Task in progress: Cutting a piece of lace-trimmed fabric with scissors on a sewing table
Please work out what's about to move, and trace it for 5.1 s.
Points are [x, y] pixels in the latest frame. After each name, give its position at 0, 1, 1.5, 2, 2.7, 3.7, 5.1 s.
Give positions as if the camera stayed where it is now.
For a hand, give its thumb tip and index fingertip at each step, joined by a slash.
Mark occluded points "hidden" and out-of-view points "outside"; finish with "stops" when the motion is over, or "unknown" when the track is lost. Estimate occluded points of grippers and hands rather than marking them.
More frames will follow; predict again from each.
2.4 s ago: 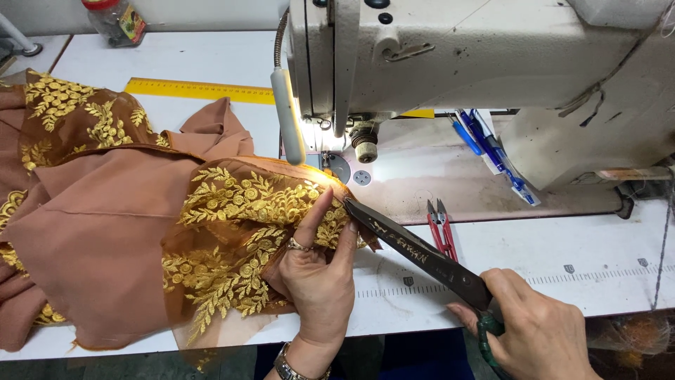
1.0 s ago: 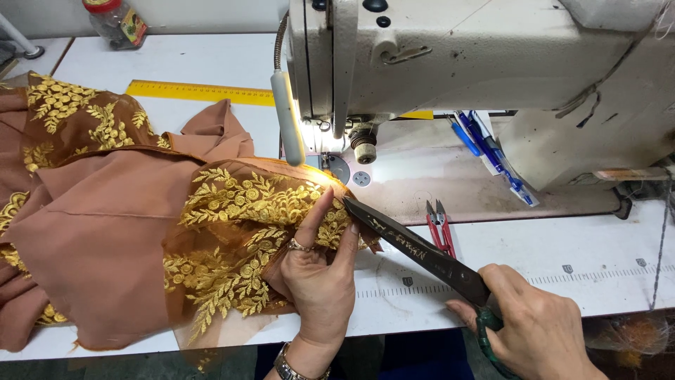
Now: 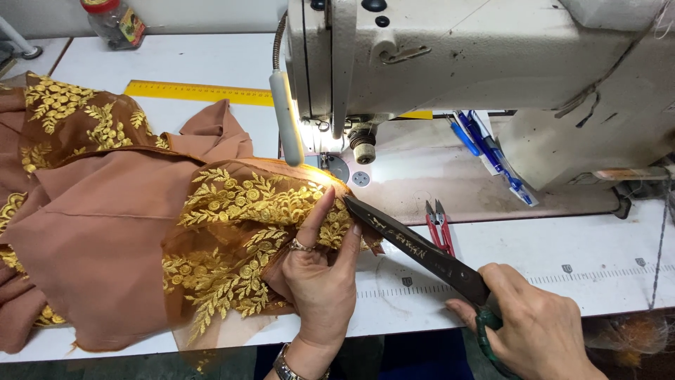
large black scissors with green handles: [438, 263] [435, 259] [434, 256] [436, 255] [437, 254] stops
left hand: [355, 226]/[327, 193] [355, 226]/[325, 192] [354, 227]/[323, 191] [356, 228]/[323, 190] [358, 228]/[321, 188] [361, 228]/[321, 188] [369, 232]/[322, 182]
right hand: [451, 305]/[490, 291] [448, 299]/[485, 290] [448, 298]/[484, 286] [448, 294]/[488, 284] [450, 292]/[486, 280] [450, 289]/[490, 278] [451, 288]/[487, 270]

